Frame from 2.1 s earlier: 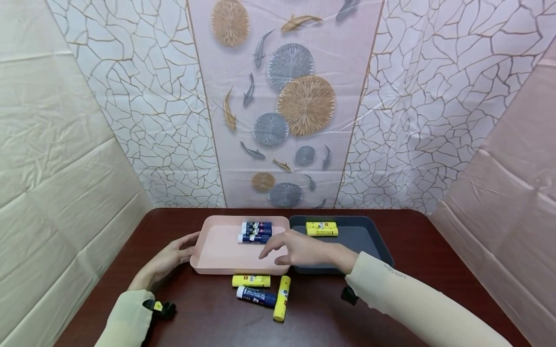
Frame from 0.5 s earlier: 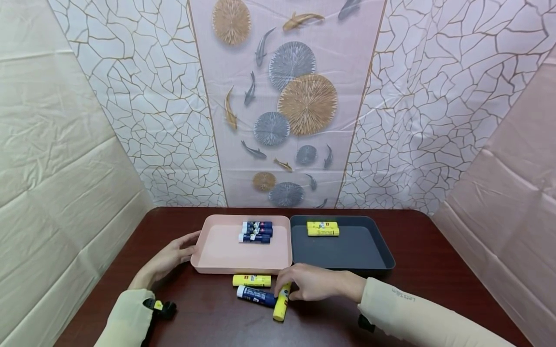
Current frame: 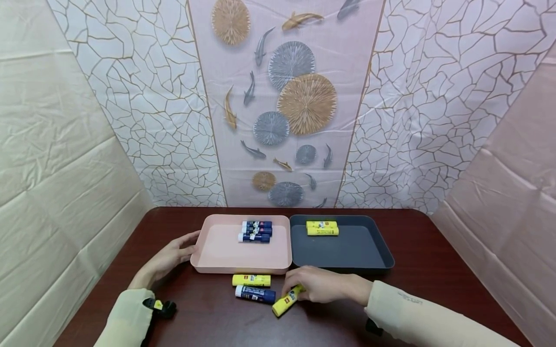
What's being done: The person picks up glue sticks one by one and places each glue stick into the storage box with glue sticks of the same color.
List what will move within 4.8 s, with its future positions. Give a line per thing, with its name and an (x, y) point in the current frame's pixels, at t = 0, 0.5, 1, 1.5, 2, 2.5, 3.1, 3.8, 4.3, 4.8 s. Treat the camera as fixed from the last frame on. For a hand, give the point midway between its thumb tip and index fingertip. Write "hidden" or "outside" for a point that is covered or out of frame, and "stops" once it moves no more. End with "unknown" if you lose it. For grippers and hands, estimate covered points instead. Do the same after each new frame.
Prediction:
yellow glue stick: (288, 300) (295, 299) (295, 297) (296, 297) (298, 285) (313, 254) (325, 237) stops
right hand: (295, 296) (299, 297) (299, 296) (299, 295) (301, 283) (314, 253) (327, 237) stops

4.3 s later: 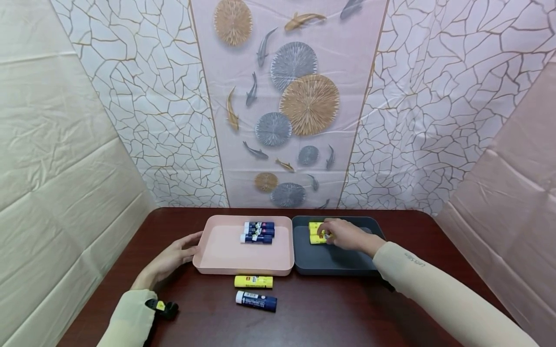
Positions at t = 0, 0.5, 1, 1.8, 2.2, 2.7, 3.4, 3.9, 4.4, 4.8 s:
yellow glue stick: (325, 239) (324, 239) (325, 238) (335, 266) stops
right hand: (327, 239) (327, 239) (327, 238) (325, 235) (321, 226) (308, 228) (273, 265) (260, 282) (255, 292) (253, 295)

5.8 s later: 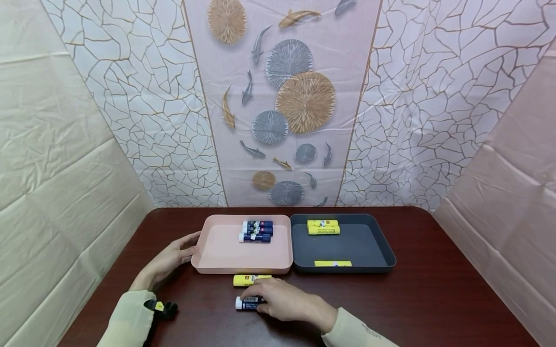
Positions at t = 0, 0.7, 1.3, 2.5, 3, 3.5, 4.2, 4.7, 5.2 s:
blue glue stick with white end: (255, 304) (254, 304) (253, 277) (254, 242) (253, 241) (250, 239) (249, 247) (250, 244) (250, 267)
right hand: (254, 302) (254, 301) (254, 273) (258, 240) (256, 238) (253, 238) (254, 244) (255, 241) (257, 234)

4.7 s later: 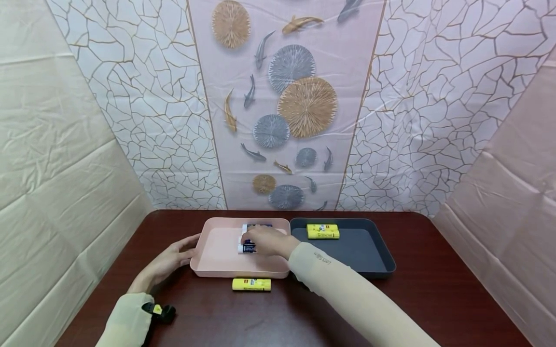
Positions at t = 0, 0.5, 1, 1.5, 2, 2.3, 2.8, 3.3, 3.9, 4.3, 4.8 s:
blue glue stick with white end: (252, 248) (252, 271) stops
yellow glue stick: (251, 284) (251, 284) (251, 284) (251, 284) (251, 284) (251, 284) (249, 291) (248, 297) (249, 295) (251, 286) (272, 267)
right hand: (255, 244) (257, 237) (258, 236) (257, 251) (253, 276) (250, 285) (248, 292) (248, 296) (250, 295) (254, 286) (274, 265)

